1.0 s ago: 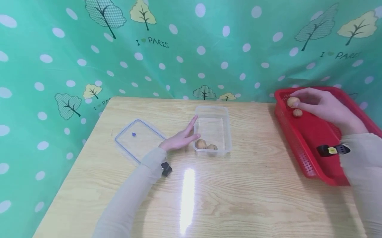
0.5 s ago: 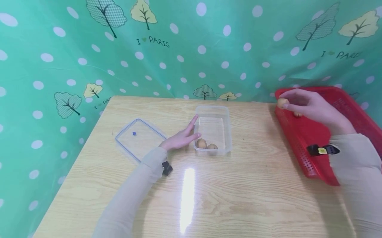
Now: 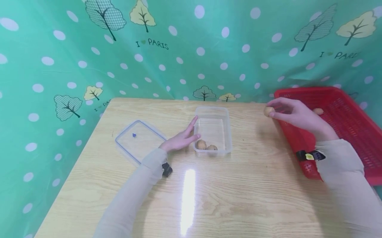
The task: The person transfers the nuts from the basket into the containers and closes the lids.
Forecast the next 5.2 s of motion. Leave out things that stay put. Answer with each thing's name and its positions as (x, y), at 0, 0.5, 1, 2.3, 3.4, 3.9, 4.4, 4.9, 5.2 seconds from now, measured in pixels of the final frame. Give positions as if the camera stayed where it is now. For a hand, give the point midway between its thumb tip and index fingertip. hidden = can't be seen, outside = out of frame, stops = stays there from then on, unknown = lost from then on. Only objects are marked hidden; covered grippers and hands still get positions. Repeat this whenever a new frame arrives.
brown walnut: (269, 112) (256, 118) (241, 129) (224, 138) (221, 147) stops
right hand: (268, 110) (255, 117) (239, 129) (222, 139) (223, 146) (224, 145) (230, 137) (248, 123) (260, 119)

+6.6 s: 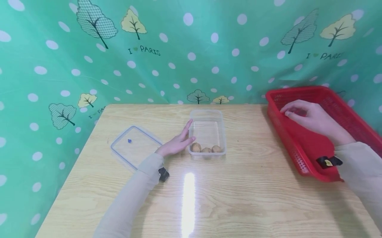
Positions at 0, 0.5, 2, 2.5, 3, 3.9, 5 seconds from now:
brown walnut: hidden hidden hidden hidden (290, 119) (287, 114) (282, 106)
right hand: (284, 114) (287, 117) (279, 121) (279, 122) (282, 120) (288, 113) (283, 105)

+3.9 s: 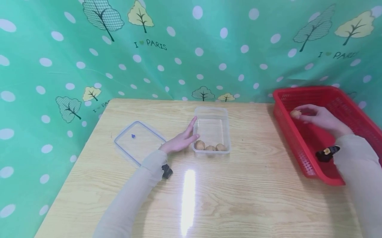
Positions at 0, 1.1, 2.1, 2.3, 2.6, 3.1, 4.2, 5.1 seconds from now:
brown walnut: (295, 114) (291, 106) (251, 120) (246, 121) (235, 124) (217, 125) (202, 140) (202, 141)
right hand: (296, 114) (292, 105) (251, 119) (245, 120) (234, 124) (215, 125) (199, 140) (198, 138)

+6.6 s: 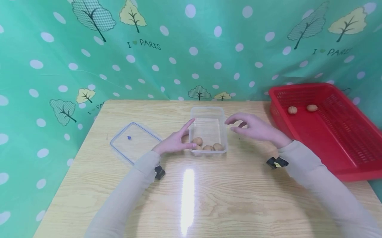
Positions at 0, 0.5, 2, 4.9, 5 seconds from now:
brown walnut: (312, 108) (312, 108) hidden (302, 115) (302, 117)
right hand: (228, 127) (244, 119) (287, 109) (302, 114) (299, 116)

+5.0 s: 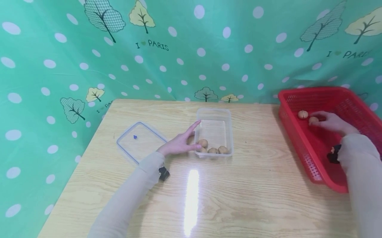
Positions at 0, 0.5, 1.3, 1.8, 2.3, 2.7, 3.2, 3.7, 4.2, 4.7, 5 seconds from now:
brown walnut: (313, 121) (313, 119) (314, 105) (308, 101) (302, 99) (295, 102) (287, 107) (273, 114) (252, 124) (236, 132) (229, 134)
right hand: (311, 120) (311, 118) (311, 104) (306, 100) (301, 97) (295, 101) (285, 106) (269, 113) (248, 124) (232, 133) (225, 136)

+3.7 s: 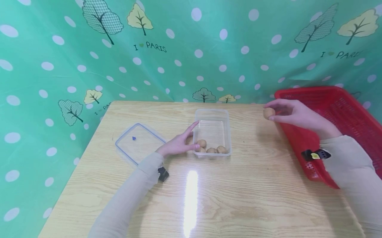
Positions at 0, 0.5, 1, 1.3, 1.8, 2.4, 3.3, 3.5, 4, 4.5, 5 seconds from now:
brown walnut: (269, 113) (249, 123) (234, 132) (227, 134) (216, 136) (209, 142) stops
right hand: (266, 113) (246, 123) (230, 133) (223, 135) (211, 137) (205, 143) (207, 142) (207, 141) (216, 132) (231, 127) (250, 124)

